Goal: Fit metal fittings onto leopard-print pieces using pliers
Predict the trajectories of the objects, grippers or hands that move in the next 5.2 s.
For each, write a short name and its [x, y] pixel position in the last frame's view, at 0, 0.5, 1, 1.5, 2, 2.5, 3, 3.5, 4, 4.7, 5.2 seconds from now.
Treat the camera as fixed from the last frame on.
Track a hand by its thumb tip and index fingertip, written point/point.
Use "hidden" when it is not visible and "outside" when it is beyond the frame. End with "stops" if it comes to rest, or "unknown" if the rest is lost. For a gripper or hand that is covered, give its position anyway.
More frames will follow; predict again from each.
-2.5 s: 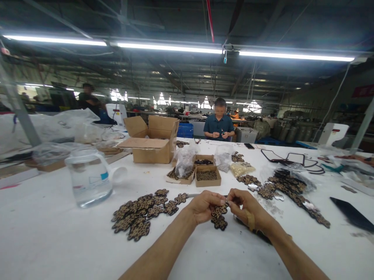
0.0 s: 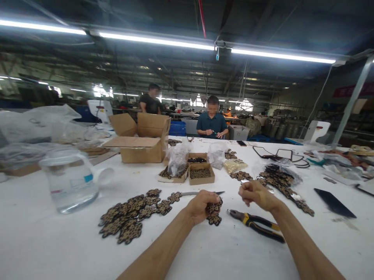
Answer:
yellow and black pliers: [252, 222] [252, 222] [252, 222] [252, 222] [252, 222] [245, 222] [230, 208] [227, 196] [221, 194] [226, 193] [226, 194]
leopard-print flower piece: [214, 207] [215, 208] [215, 209] [215, 207] [214, 208] [208, 206] [203, 201] [201, 195] [204, 187] [206, 187] [205, 190]
left hand: [220, 201]/[217, 203] [222, 202]/[219, 205] [220, 204]/[220, 204] [221, 203]/[221, 204] [219, 203]/[216, 204] [214, 201]/[212, 201] [209, 196]/[208, 196] [207, 189]/[204, 192] [212, 186]/[211, 188] [213, 186]/[214, 187] [212, 187]/[214, 189]
right hand: [241, 194]/[243, 197] [229, 199]/[231, 202] [225, 201]/[227, 205] [225, 201]/[226, 203] [228, 199]/[230, 201] [254, 229]/[254, 221] [224, 205]/[223, 205] [228, 204]/[223, 188] [233, 209]/[224, 184] [240, 205]/[230, 180] [242, 203]/[230, 181]

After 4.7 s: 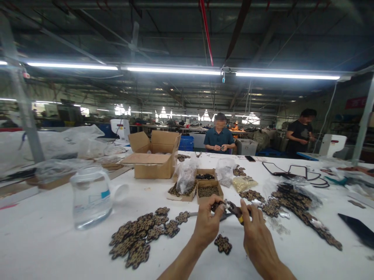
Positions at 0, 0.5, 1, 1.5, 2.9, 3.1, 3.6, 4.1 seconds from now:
yellow and black pliers: [239, 214] [239, 215] [240, 215] [241, 216] [256, 220] [256, 221] [255, 227] [254, 228]
leopard-print flower piece: [218, 206] [217, 209] [218, 210] [218, 211] [238, 225] stops
left hand: [225, 206]/[226, 207] [224, 207]/[226, 209] [224, 209]/[226, 211] [223, 210]/[226, 211] [241, 227]/[246, 229] [242, 230]/[246, 232] [240, 229]/[244, 232] [237, 228]/[242, 229]
right hand: [255, 228]/[242, 200] [257, 227]/[242, 200] [255, 223]/[243, 201] [254, 221]/[242, 204] [247, 223]/[247, 221] [247, 226]/[247, 225] [244, 223]/[246, 222] [243, 225]/[245, 224]

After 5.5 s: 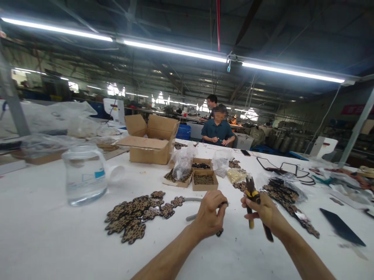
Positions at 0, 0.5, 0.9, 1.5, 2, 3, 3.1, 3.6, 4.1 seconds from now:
yellow and black pliers: [254, 202] [238, 205] [238, 205] [238, 204] [239, 204] [241, 205] stops
right hand: [246, 199]/[244, 195] [241, 210]/[235, 192] [242, 207]/[237, 191] [242, 206]/[237, 193] [243, 205]/[238, 194] [246, 205]/[239, 196] [245, 205]/[239, 197] [245, 204]/[240, 199] [245, 204]/[240, 200]

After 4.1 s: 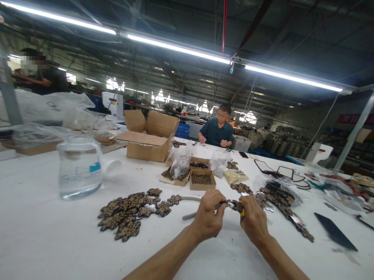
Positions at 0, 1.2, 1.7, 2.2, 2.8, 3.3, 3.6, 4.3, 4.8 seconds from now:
yellow and black pliers: [241, 208] [246, 207] [251, 212] [248, 220] [246, 225] [247, 230] [251, 235] stops
leopard-print flower piece: [221, 204] [225, 206] [222, 214] [153, 213] hidden hidden hidden hidden hidden
leopard-print flower piece: [215, 233] [215, 233] [215, 233] [215, 233] [214, 229] [210, 220] [204, 231] [207, 224] [242, 211]
left hand: [225, 204]/[227, 208] [232, 207]/[232, 209] [226, 209]/[224, 209] [182, 197]/[178, 191] [219, 236]/[216, 229] [217, 226]/[215, 214] [219, 232]/[214, 221] [214, 235]/[212, 220] [253, 216]/[247, 217]
right hand: [244, 206]/[239, 202] [244, 207]/[244, 203] [253, 219]/[251, 215] [254, 227]/[250, 223] [257, 231]/[249, 221] [257, 239]/[249, 222] [252, 237]/[248, 222] [248, 229]/[245, 221] [249, 210]/[249, 211]

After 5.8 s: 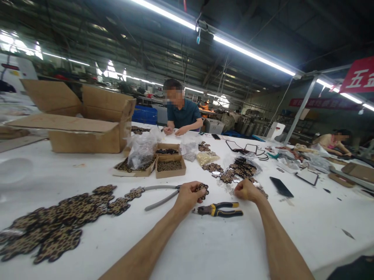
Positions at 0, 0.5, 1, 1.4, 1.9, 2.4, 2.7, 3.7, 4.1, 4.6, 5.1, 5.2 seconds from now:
gray needle-nose pliers: [168, 194] [168, 194] [168, 194] [168, 194] [168, 194] [168, 194] [168, 194] [166, 195] [168, 179] [201, 185] [203, 198] [200, 200]
leopard-print flower piece: [201, 192] [198, 196] [200, 198] [197, 205] [192, 220] stops
small metal fitting: hidden [231, 197] [224, 186] [211, 193] [208, 193] [208, 199] [209, 197] [205, 200] [206, 199] [196, 186] [186, 172] [182, 172]
left hand: [208, 190]/[207, 189] [208, 194]/[207, 193] [206, 196]/[207, 194] [195, 196]/[195, 191] [207, 195]/[208, 195] [208, 199]/[211, 200] [210, 199]/[209, 200] [169, 190]/[169, 187] [163, 177]/[165, 174] [194, 174]/[194, 176] [188, 171]/[185, 173] [184, 172]/[182, 173]
right hand: [236, 195]/[236, 196] [234, 202]/[235, 203] [225, 188]/[226, 188] [211, 193]/[214, 193] [209, 193]/[211, 192] [208, 199]/[213, 196] [210, 199]/[213, 197] [205, 199]/[209, 203] [205, 198]/[209, 202] [203, 195]/[199, 179] [199, 196]/[192, 200] [198, 199]/[191, 203]

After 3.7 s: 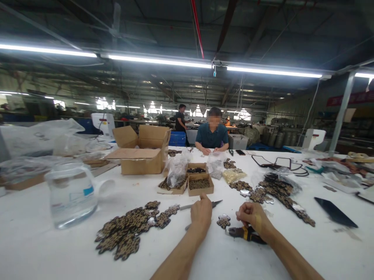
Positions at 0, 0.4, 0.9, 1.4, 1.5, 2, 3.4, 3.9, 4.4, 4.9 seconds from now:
gray needle-nose pliers: [201, 208] [202, 192] [233, 199] [236, 213] [233, 215] [230, 221] stops
small metal fitting: [237, 215] [238, 213] [227, 199] [217, 185] [214, 185] [212, 187] [219, 189] stops
left hand: [204, 203]/[203, 200] [198, 190]/[199, 187] [224, 187]/[224, 189] [218, 185]/[216, 186] [215, 185]/[213, 187] [212, 187]/[211, 187] [220, 188]/[219, 189] stops
right hand: [237, 213]/[241, 217] [237, 212]/[241, 216] [234, 208]/[229, 192] [231, 209]/[225, 213] [230, 212]/[224, 216] [232, 239]/[223, 216] [243, 250]/[222, 219] stops

